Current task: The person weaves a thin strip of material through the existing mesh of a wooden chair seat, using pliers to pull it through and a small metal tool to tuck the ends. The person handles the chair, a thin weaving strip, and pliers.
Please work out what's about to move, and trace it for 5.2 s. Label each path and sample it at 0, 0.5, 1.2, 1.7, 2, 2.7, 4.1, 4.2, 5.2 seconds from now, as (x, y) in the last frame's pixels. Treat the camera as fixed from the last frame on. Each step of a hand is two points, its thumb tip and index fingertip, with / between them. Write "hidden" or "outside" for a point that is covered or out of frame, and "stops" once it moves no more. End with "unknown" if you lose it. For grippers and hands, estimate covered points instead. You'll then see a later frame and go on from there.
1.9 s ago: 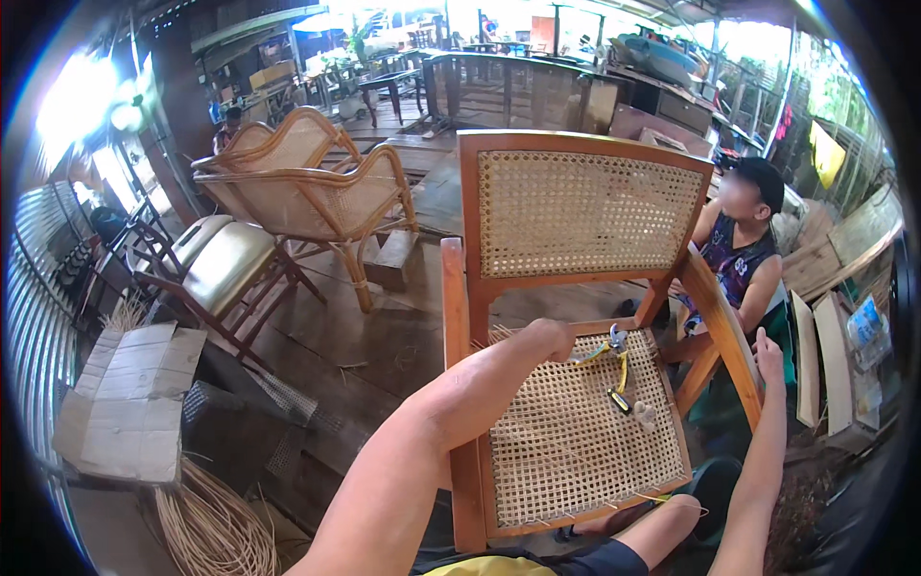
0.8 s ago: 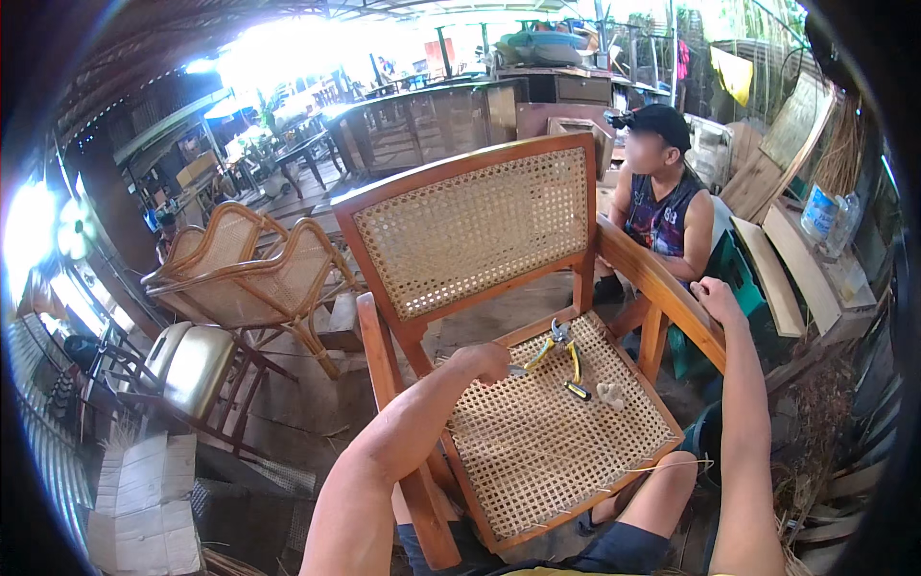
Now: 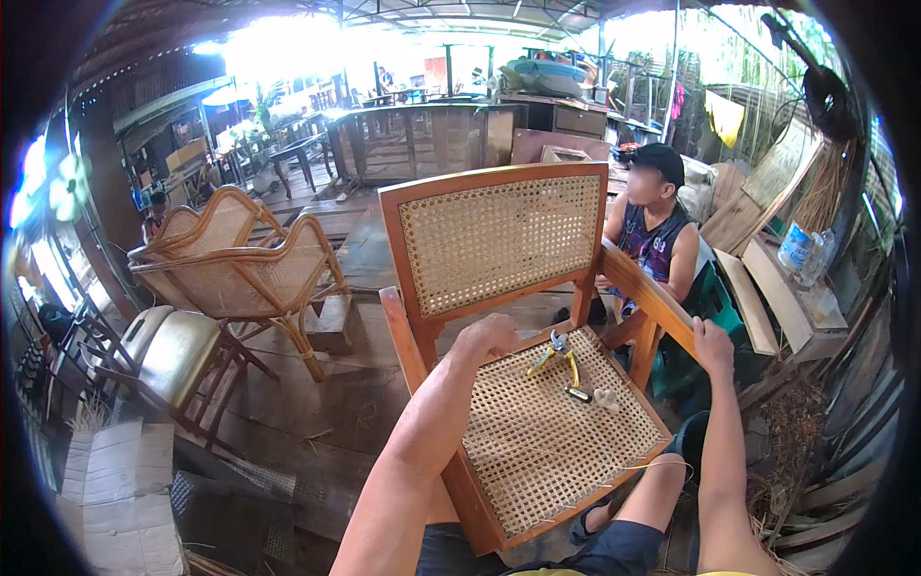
thin rattan weaving strip: (645, 465) (634, 470) (636, 470) (668, 469) (681, 477) (624, 447) (618, 471) stops
small metal blade tool: (521, 343) (527, 338) (520, 342) (513, 347) (508, 349) (487, 361) (512, 371) (515, 372) (551, 424)
left hand: (510, 343)/(506, 344) (514, 345)/(509, 345) (510, 348)/(499, 352) (506, 354)/(494, 358) (499, 356)/(492, 358) (478, 366)/(471, 369) (500, 368)/(487, 369) (510, 371)/(498, 372) (548, 423)/(535, 423)
right hand: (697, 320)/(704, 328) (639, 454)/(645, 458) (631, 481)/(642, 468) (716, 475)/(718, 476) (743, 499)/(749, 496) (621, 446)/(636, 438) (632, 447)/(639, 434) (599, 452)/(604, 434) (664, 425)/(654, 430)

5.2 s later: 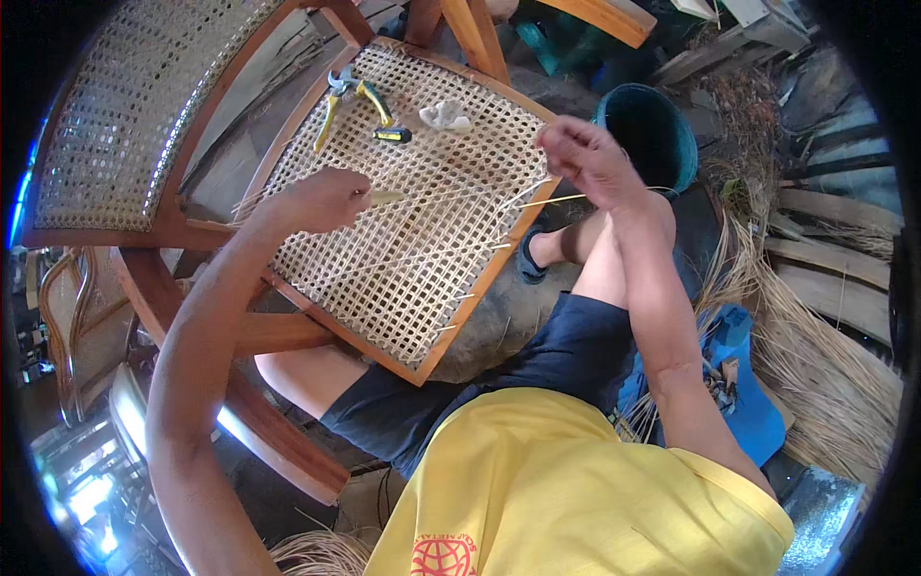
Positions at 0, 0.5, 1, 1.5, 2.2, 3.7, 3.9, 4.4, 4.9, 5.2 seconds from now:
thin rattan weaving strip: (558, 199) (555, 196) (501, 207) (506, 206) (498, 208) (472, 216) (463, 211) (466, 207) (472, 210) (461, 214)
small metal blade tool: (380, 197) (530, 217) (457, 220) (473, 230) (481, 245) hidden hidden (430, 221) (416, 263) (408, 268)
left hand: (371, 200)/(360, 208) (501, 213)/(493, 212) (456, 220)/(433, 240) (478, 229)/(458, 250) (480, 218)/(470, 242) (457, 215)/(445, 238) (386, 224)/(361, 228) (428, 229)/(406, 245) (449, 232)/(440, 247) (451, 216)/(450, 238)
right hand: (553, 135)/(540, 144) (628, 113)/(610, 101) (509, 193)/(505, 191) (515, 191)/(513, 188) (499, 193)/(497, 188) (487, 214)/(489, 211) (484, 210)/(484, 202) (475, 198)/(477, 198) (481, 191)/(484, 191) (467, 211)/(472, 211)

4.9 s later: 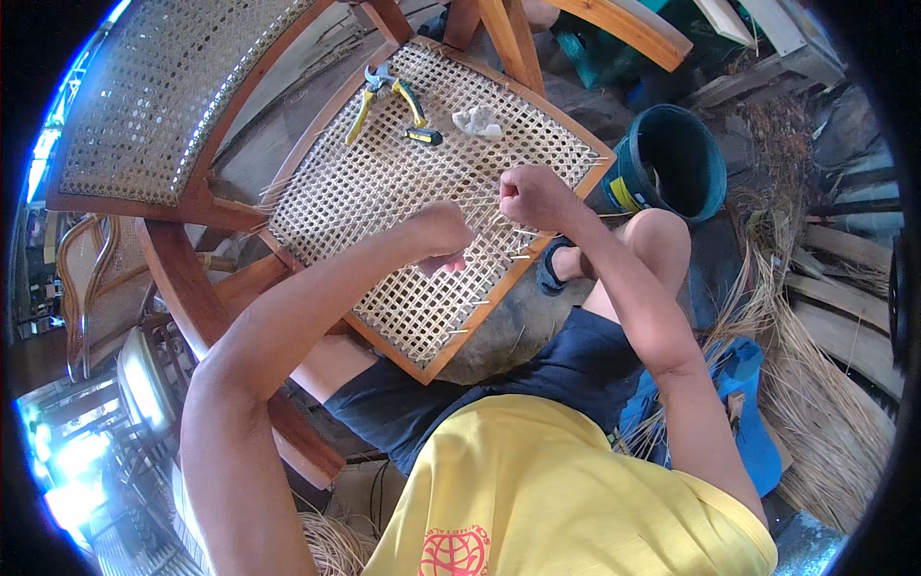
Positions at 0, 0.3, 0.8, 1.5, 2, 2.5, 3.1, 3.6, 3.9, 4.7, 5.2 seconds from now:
thin rattan weaving strip: (495, 219) (484, 220) (482, 223) (480, 214) (482, 217) (468, 223) (464, 215) (470, 220) (455, 224) (521, 219) (503, 206)
small metal blade tool: (436, 264) (427, 268) (421, 256) (411, 237) (427, 260) (414, 246) (398, 228) (411, 263) (412, 262) (425, 209) (445, 213)
left hand: (471, 237)/(461, 251) (475, 221)/(472, 243) (464, 236)/(449, 244) (427, 219)/(416, 236) (454, 238)/(452, 253) (446, 233)/(428, 242) (403, 223)/(388, 235) (447, 234)/(441, 256) (458, 214)/(444, 251) (416, 230)/(399, 222) (447, 226)/(426, 224)
right hand: (506, 199)/(510, 200) (491, 218)/(496, 218) (487, 228)/(496, 219) (479, 200)/(485, 200) (494, 197)/(499, 199) (479, 220)/(481, 215) (469, 201)/(479, 201) (476, 207)/(484, 204) (465, 223)/(467, 218) (534, 220)/(543, 212) (506, 202)/(512, 193)

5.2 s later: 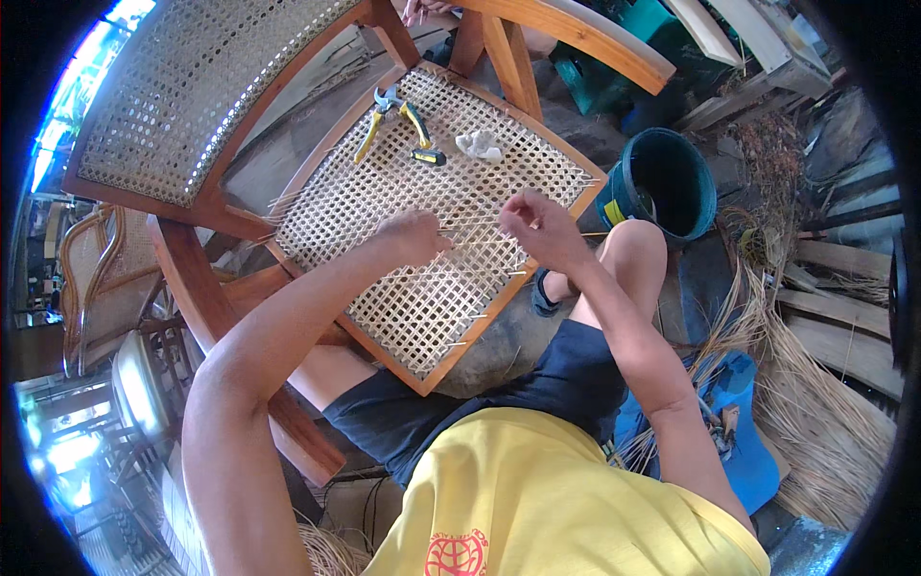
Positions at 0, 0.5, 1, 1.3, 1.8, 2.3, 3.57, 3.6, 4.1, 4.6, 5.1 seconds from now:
thin rattan weaving strip: (498, 225) (508, 238) (531, 242) (555, 252) (546, 268) (553, 250) (554, 263) (560, 258) stops
small metal blade tool: (443, 232) (346, 217) (264, 209) (255, 285) (269, 473) (399, 422) (452, 284) (456, 282) (515, 327) hidden hidden
left hand: (445, 245)/(424, 242) (384, 249)/(368, 243) (258, 238)/(251, 231) (266, 186)/(249, 183) (236, 438)/(249, 434) (396, 392)/(415, 396) (460, 259)/(466, 253) (466, 260)/(473, 256) (522, 322)/(523, 333) (508, 328)/(502, 322) (470, 318)/(460, 309)
right hand: (501, 221)/(507, 213) (514, 236)/(514, 234) (568, 220)/(583, 221) (651, 247)/(663, 243) (588, 253)/(602, 222) (584, 213)/(596, 194) (659, 275)/(665, 243) (655, 279)/(663, 251) (661, 301)/(651, 291) (608, 106)/(604, 114) (543, 121)/(559, 138)

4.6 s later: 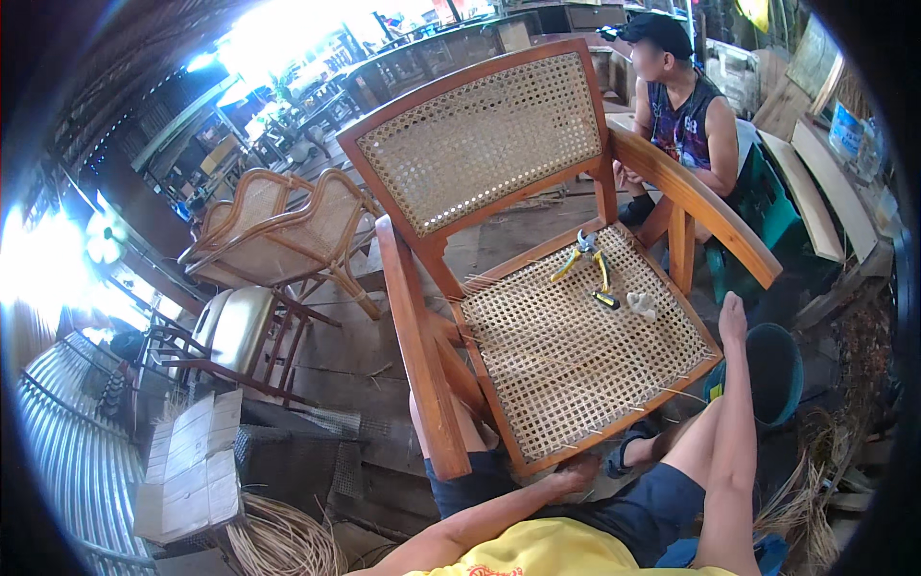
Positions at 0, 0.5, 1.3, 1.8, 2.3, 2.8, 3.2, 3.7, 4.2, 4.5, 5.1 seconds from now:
left hand: (597, 464)/(593, 458) (572, 443)/(566, 434) (560, 449)/(554, 437) (597, 467)/(593, 459) (588, 473)/(585, 469) (588, 482)/(586, 488) (594, 482)/(581, 492) (597, 484)/(583, 493) (592, 480)/(580, 484) stops
right hand: (736, 294)/(732, 301) (688, 297)/(694, 315) (682, 314)/(694, 330) (672, 317)/(690, 330) (619, 327)/(632, 311) (602, 357)/(615, 346) (605, 364)/(619, 355) (610, 363)/(625, 354) (601, 359)/(602, 341) (602, 368)/(608, 357) (593, 376)/(606, 367)

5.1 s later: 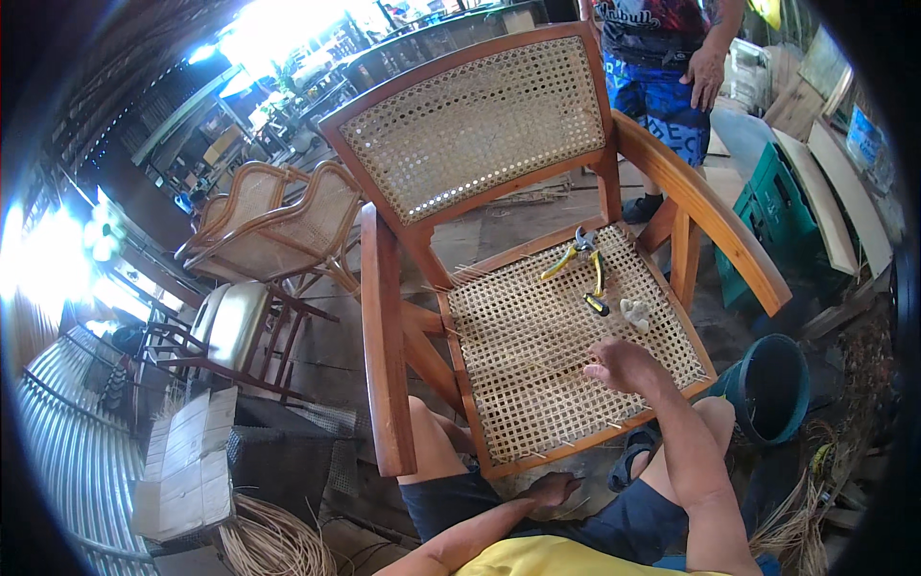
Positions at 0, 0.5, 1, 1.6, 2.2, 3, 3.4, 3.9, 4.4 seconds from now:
thin rattan weaving strip: (657, 403) (657, 403) (677, 404) (665, 416) (686, 420) (668, 409) stops
small metal blade tool: hidden hidden hidden (575, 460) hidden hidden (579, 486) (568, 481) (598, 479)
left hand: (583, 483)/(574, 487) (593, 475)/(588, 480) (563, 454)/(575, 459) (567, 445)/(586, 452) (570, 431)/(588, 440) (570, 432)/(581, 442) (571, 434)/(583, 445) (559, 434)/(567, 446) (608, 476)/(610, 490)
right hand: (590, 370)/(604, 361) (676, 342)/(681, 328) (698, 386)/(694, 394) (707, 422)/(707, 426) (762, 417)/(779, 396) (702, 367)/(733, 349) (721, 360)/(725, 354) (717, 368)/(718, 370) (715, 368)/(715, 368)

